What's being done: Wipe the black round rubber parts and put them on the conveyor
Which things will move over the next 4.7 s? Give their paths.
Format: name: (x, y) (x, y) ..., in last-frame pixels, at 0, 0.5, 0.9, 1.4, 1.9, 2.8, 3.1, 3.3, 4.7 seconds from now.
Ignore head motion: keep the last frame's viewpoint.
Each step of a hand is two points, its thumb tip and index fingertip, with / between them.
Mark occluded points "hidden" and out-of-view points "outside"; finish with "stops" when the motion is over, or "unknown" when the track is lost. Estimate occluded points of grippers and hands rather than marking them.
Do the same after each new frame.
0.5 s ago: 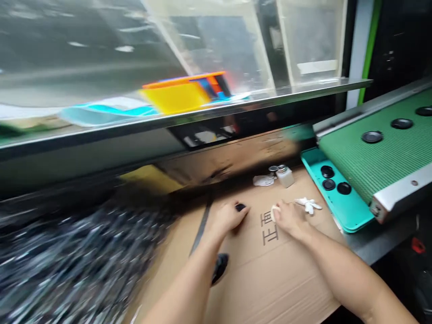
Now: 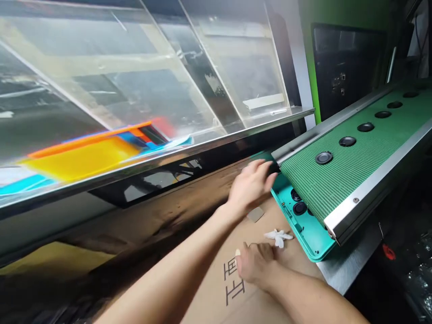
black round rubber part: (324, 157) (299, 158) (218, 274) (221, 264) (225, 260) (216, 265) (224, 261) (223, 263) (218, 266)
cream half-round sponge: (238, 256) (237, 251) (236, 246) (187, 292) (180, 295) (222, 263) (184, 290) (178, 305) (226, 276)
left hand: (276, 177)/(274, 165) (308, 163)/(302, 155) (211, 256)/(212, 266) (209, 264)/(225, 251) (211, 262)/(224, 246) (198, 269)/(207, 257) (205, 264)/(214, 255) (207, 265)/(216, 256) (201, 269)/(219, 256)
right hand: (236, 258)/(240, 252) (237, 265)/(237, 258) (235, 252)/(241, 239) (217, 279)/(216, 264) (211, 278)/(212, 266) (240, 257)/(243, 242) (220, 279)/(215, 276) (218, 288)/(218, 290) (245, 249)/(251, 240)

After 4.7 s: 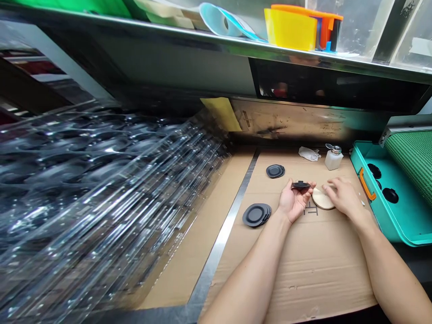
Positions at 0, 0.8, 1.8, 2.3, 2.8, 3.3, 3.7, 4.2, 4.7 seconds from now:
stack of black round rubber parts: (257, 215) (257, 215) (257, 215) (257, 215) (257, 215) (257, 215) (258, 216) (265, 214) outside
black round rubber part: (300, 185) (311, 196) (311, 187) (308, 188) (313, 214) (314, 222) (251, 213) hidden hidden
white cloth: (361, 201) (313, 188) (336, 191) (345, 192) stops
left hand: (293, 179)/(309, 179) (306, 178)/(316, 192) (326, 191)/(299, 166) (321, 187)/(303, 168) (319, 203)/(306, 198) (315, 232)/(325, 213) (252, 222)/(261, 199) (276, 221)/(278, 211) outside
right hand: (326, 188)/(328, 185) (314, 190)/(311, 192) (322, 197)/(321, 189) (316, 195)/(318, 187) (317, 197)/(319, 189) (318, 199)/(320, 189) (330, 208)/(329, 196) (421, 322)/(414, 314) outside

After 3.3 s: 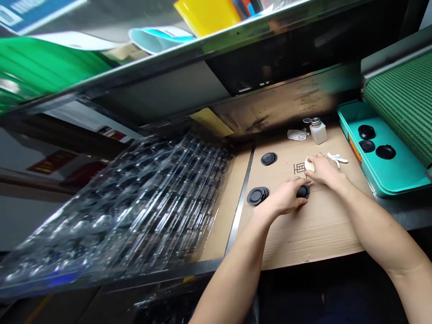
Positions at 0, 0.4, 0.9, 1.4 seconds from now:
stack of black round rubber parts: (258, 195) (258, 196) (264, 193) (327, 292)
black round rubber part: (303, 192) (248, 194) hidden hidden
left hand: (305, 200)/(313, 183) (250, 200)/(256, 182) (270, 197)/(274, 189) (337, 321)/(342, 295)
right hand: (307, 172)/(310, 162) (311, 176)/(311, 166) (426, 265)/(421, 259) outside

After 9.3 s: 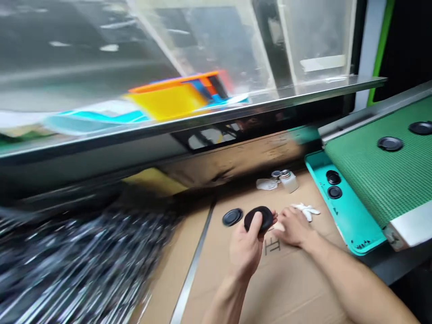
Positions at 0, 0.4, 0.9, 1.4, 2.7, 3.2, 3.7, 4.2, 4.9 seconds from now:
black round rubber part: (259, 220) (253, 228) (253, 229) (254, 231) (257, 231) (250, 231) (249, 234) (254, 241) (256, 245)
cream half-round sponge: (279, 226) (258, 222) (239, 242) (260, 226) (260, 223) (278, 214) (276, 228) stops
white cloth: (306, 211) (306, 211) (306, 211) (306, 211) (306, 211) (306, 211) (298, 204) (256, 231) (253, 234)
left hand: (269, 217)/(273, 214) (242, 222)/(256, 215) (246, 219)/(255, 217) (247, 220)/(257, 217) (253, 221)/(262, 219) (242, 224)/(252, 219) (233, 227)/(250, 226) (237, 221)/(257, 226) (250, 230)/(258, 238)
right hand: (275, 229)/(277, 222) (259, 233)/(258, 220) (247, 238)/(244, 227) (262, 231)/(263, 213) (265, 220)/(271, 212) (281, 209)/(283, 205) (298, 205)/(303, 203) (262, 230)/(262, 226) (258, 235)/(259, 233)

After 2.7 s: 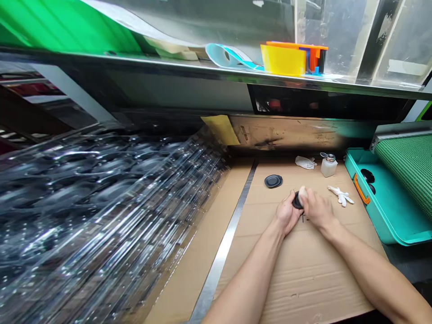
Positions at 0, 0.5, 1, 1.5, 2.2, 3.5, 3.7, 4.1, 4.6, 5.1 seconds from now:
black round rubber part: (298, 200) (295, 197) (291, 200) (298, 206) (299, 210) (303, 213) (302, 211) (286, 201) (286, 198) (297, 199)
cream half-round sponge: (302, 193) (320, 191) (317, 203) stops
white cloth: (342, 195) (342, 195) (334, 189) (304, 198) (303, 199) (305, 199) (305, 196) (325, 193) (330, 191) (330, 190)
left hand: (295, 190)/(304, 191) (289, 189)/(299, 187) (278, 190)/(296, 193) (290, 184)/(302, 195) (295, 196)/(302, 204) (300, 195)/(308, 215) (300, 195)/(309, 214) (282, 194)/(296, 193) (282, 189)/(295, 191) (309, 202)/(293, 189)
right hand: (306, 193)/(308, 189) (322, 188)/(320, 185) (333, 190)/(336, 190) (308, 198)/(304, 196) (305, 201)/(302, 201) (306, 203)/(307, 207) (307, 203)/(307, 208) (320, 190)/(319, 191) (324, 189)/(324, 190) (326, 189)/(326, 190)

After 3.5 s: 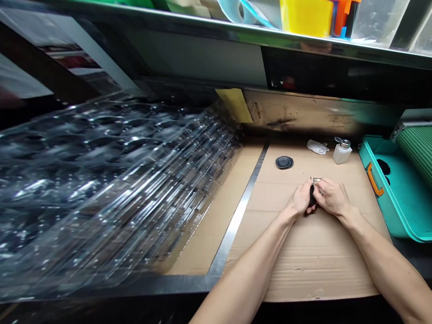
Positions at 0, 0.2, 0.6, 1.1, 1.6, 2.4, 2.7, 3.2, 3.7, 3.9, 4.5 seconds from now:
black round rubber part: (312, 195) (311, 193) (296, 182) (296, 179) (307, 180) (305, 186) (278, 223) (279, 227) (279, 231) stops
black round rubber part: hidden hidden hidden hidden hidden hidden outside outside (404, 156) (292, 170) (300, 180)
cream half-round sponge: (327, 188) (327, 188) (327, 188) (327, 188) (327, 188) (327, 188) (327, 188) (327, 188) (327, 188) (327, 188) (306, 179)
white cloth: (315, 182) (316, 179) (335, 178) (340, 177) (341, 177) (341, 175) (335, 178) (343, 180) (350, 183) (353, 184) (353, 184)
left hand: (310, 177)/(317, 198) (311, 177)/(317, 197) (293, 174)/(306, 174) (292, 169)/(305, 173) (319, 185)/(304, 169) (307, 175)/(304, 189) (293, 205)/(280, 213) (430, 161)/(424, 155) (410, 157)/(406, 150) (298, 165)/(301, 161) (296, 171)/(304, 171)
right hand: (316, 185)/(316, 190) (316, 186)/(316, 190) (331, 175)/(330, 176) (336, 174)/(334, 175) (337, 175)/(336, 176) (338, 174)/(336, 176) (336, 176)/(334, 179) (335, 175)/(331, 175) unknown

